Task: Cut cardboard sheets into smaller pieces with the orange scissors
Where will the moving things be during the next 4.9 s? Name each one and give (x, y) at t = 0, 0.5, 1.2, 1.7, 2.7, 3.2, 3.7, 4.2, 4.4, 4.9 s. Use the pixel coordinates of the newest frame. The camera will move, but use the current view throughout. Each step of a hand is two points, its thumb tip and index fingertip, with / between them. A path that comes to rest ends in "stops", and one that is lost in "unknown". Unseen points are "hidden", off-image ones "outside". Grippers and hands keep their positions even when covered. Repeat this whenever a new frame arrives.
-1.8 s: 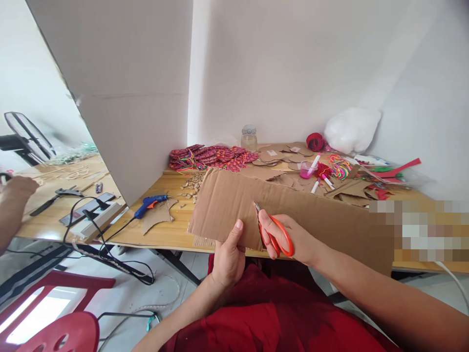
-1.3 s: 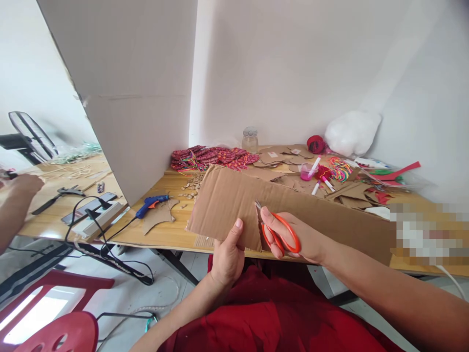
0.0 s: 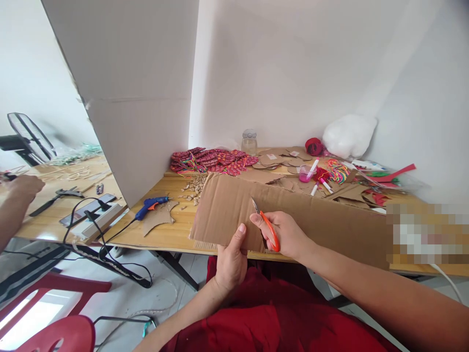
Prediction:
orange scissors: (267, 228) (271, 225) (271, 218) (267, 223) (290, 207) (309, 222) (314, 231) (313, 235) (315, 240) (311, 237)
long cardboard sheet: (292, 219) (291, 219) (292, 220) (293, 220) (253, 188) (236, 202) (236, 218) (236, 221) (237, 226) (224, 237)
left hand: (242, 224)/(229, 213) (239, 224)/(226, 213) (243, 225)/(227, 213) (241, 225)/(230, 214) (242, 137)/(232, 154) (241, 142)/(224, 160) (255, 158)/(237, 173) (256, 160)/(240, 175) (261, 166)/(245, 180) (254, 170)/(242, 183)
right hand: (248, 217)/(266, 237) (258, 204)/(260, 241) (253, 198)/(266, 233) (247, 210)/(266, 233) (269, 197)/(282, 207) (296, 216)/(300, 228) (298, 230)/(312, 238) (296, 233)/(309, 243) (295, 234)/(314, 247) (296, 236)/(309, 247)

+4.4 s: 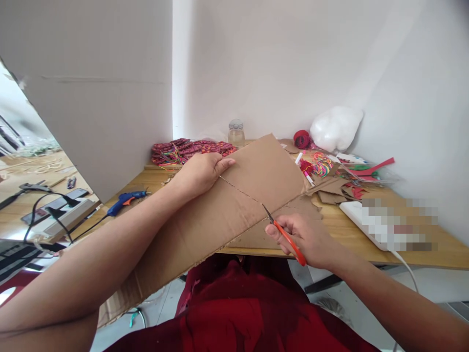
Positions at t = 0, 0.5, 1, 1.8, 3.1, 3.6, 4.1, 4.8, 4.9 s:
orange scissors: (285, 236) (282, 233) (297, 256) (264, 214) hidden (318, 209) (349, 192) (256, 243) (254, 244)
long cardboard sheet: (205, 223) (192, 234) (206, 228) (224, 219) (242, 183) (250, 212) (244, 169) stops
right hand: (266, 230)/(284, 243) (267, 232)/(280, 242) (277, 253)/(290, 262) (248, 207)/(257, 216) unknown

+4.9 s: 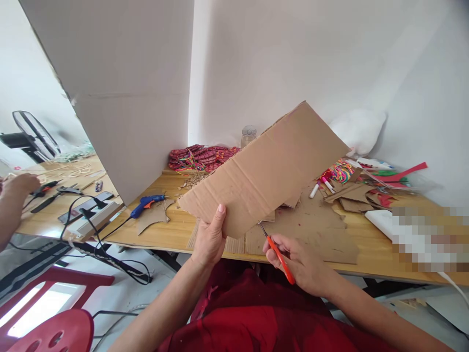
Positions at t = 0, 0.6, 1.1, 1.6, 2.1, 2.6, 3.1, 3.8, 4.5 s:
long cardboard sheet: (266, 173) (266, 174) (264, 179) (267, 182) (269, 184) (273, 178) (271, 182) (272, 188) (261, 191)
left hand: (222, 204)/(218, 195) (234, 211)/(225, 199) (239, 215)/(227, 200) (245, 220)/(230, 204) (246, 222)/(232, 206) (243, 217)/(235, 206) (244, 217)/(236, 206) (247, 229)/(235, 214) (246, 231)/(235, 218)
right hand: (263, 253)/(270, 259) (265, 241)/(268, 256) (262, 245)/(273, 261) (265, 239)/(275, 261) (266, 239)/(277, 263) (263, 243)/(275, 257) (265, 235)/(272, 259) (265, 234)/(273, 269) (263, 237)/(274, 263)

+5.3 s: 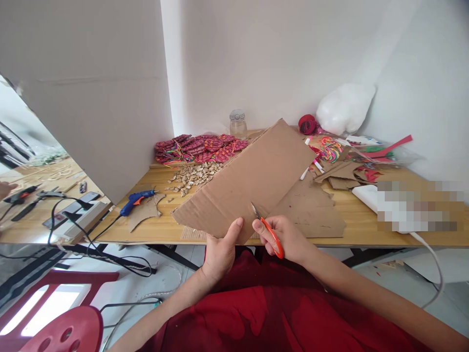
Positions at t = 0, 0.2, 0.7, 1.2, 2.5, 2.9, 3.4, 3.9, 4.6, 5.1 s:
orange scissors: (268, 232) (271, 232) (267, 233) (268, 236) (278, 248) (287, 263) (289, 270) (284, 263) stops
long cardboard sheet: (248, 184) (252, 180) (251, 182) (246, 181) (245, 193) (244, 205) (250, 200) (250, 204) (250, 207) (248, 209)
left hand: (239, 218)/(226, 206) (237, 218)/(227, 205) (234, 216)/(226, 204) (232, 213)/(224, 201) (196, 210)/(208, 200) (235, 228)/(235, 212) (240, 232)/(236, 209) (241, 233)/(244, 216) stops
right hand: (250, 221)/(264, 243) (251, 221)/(269, 243) (252, 228)/(266, 244) (258, 222)/(271, 246) (260, 250)/(283, 256) (266, 266)/(286, 268) (268, 271)/(296, 274) (260, 265)/(292, 271) (258, 258)/(290, 271) (259, 263)/(292, 271)

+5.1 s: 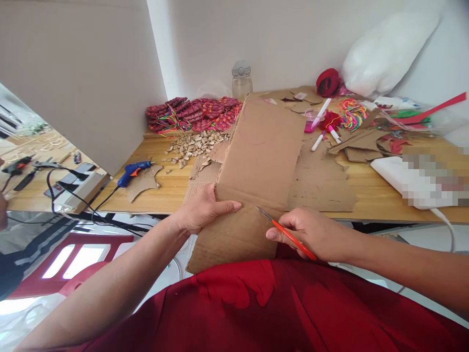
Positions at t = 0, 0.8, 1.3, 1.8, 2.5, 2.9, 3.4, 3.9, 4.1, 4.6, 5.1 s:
orange scissors: (287, 234) (293, 232) (286, 233) (285, 236) (283, 232) (305, 211) (334, 169) (360, 129) (330, 184) (281, 214) (284, 214)
long cardboard sheet: (252, 181) (257, 176) (252, 180) (253, 181) (251, 180) (208, 140) (249, 178) (243, 188) (233, 172) (234, 173) (233, 179)
left hand: (244, 207)/(248, 188) (249, 209)/(252, 189) (245, 207)/(250, 189) (246, 209)/(251, 192) (246, 207)/(250, 191) (212, 167)/(210, 158) (252, 225)/(253, 232) (246, 145)/(239, 164) (227, 122)/(221, 143) (220, 122)/(220, 138) (221, 128)/(222, 142)
right hand: (263, 236)/(297, 244) (261, 226)/(303, 246) (261, 228)/(293, 243) (261, 234)/(291, 248) (257, 232)/(289, 244) (280, 214)/(292, 222) (304, 173)/(310, 175) (337, 119)/(322, 139) (315, 173)/(308, 184) (264, 222)/(280, 220) unknown

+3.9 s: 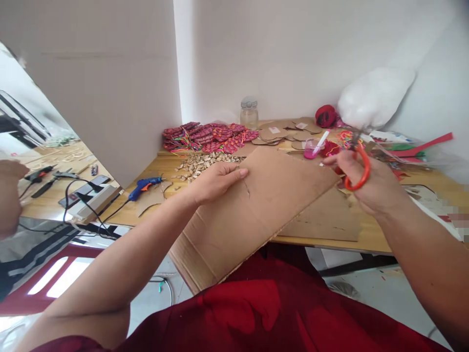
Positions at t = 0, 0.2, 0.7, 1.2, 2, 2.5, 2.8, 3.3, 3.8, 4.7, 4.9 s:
orange scissors: (355, 164) (332, 211) (285, 239) (288, 239) (293, 240) (293, 238) (292, 237) (293, 234) (288, 228) (286, 224) (288, 224)
long cardboard sheet: (249, 210) (241, 195) (242, 195) (241, 201) (244, 202) stops
left hand: (254, 172)/(246, 187) (239, 152)/(232, 168) (233, 152)/(231, 163) (233, 156)/(232, 166) (240, 158)/(239, 167) (242, 158)/(240, 168) (243, 159)/(240, 170) (247, 159)/(239, 171) (246, 159)/(240, 171) (247, 163)/(241, 174) (248, 163)/(242, 174)
right hand: (335, 154)/(322, 169) (318, 201)/(311, 210) (269, 246)/(285, 245) unknown

